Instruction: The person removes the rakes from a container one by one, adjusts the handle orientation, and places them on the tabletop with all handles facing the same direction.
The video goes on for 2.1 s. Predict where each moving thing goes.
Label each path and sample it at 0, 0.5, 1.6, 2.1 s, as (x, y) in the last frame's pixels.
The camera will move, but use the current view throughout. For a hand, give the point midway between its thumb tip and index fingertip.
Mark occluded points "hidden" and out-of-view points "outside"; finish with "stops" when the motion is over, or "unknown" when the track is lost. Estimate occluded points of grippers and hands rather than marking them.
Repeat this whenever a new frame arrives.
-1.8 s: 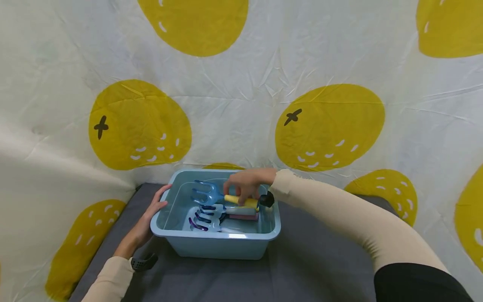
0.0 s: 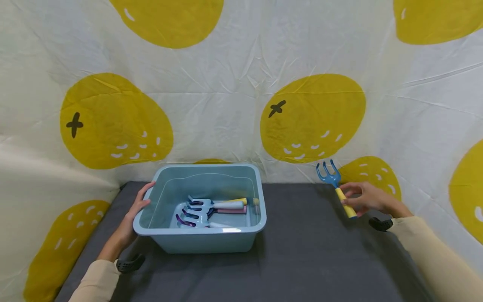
blue rake with yellow handle: (338, 190) (344, 202) (347, 207) (347, 207)
right hand: (347, 196) (352, 208) (357, 212) (344, 186)

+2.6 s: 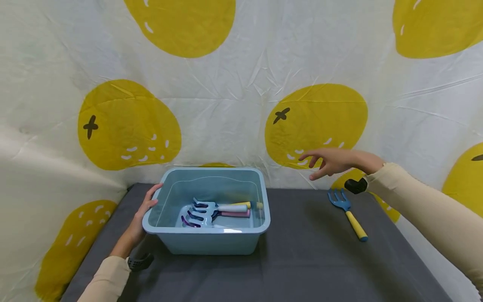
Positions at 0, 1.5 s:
right hand: (310, 170) (221, 212)

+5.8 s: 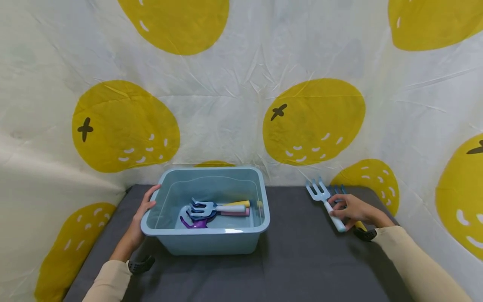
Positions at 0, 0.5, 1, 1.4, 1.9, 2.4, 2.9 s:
light blue rake with pale handle: (327, 204) (332, 212) stops
right hand: (335, 210) (341, 218) (341, 217) (341, 217) (338, 203) (320, 176) (295, 158)

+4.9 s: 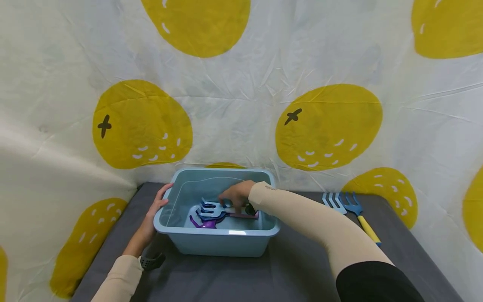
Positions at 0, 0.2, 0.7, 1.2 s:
light blue rake with white handle: (226, 210) (226, 210) (226, 210) (225, 197)
right hand: (235, 212) (236, 212) (237, 213) (236, 201)

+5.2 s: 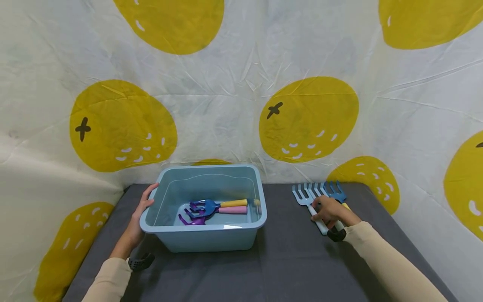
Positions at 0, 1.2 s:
right hand: (318, 215) (276, 163)

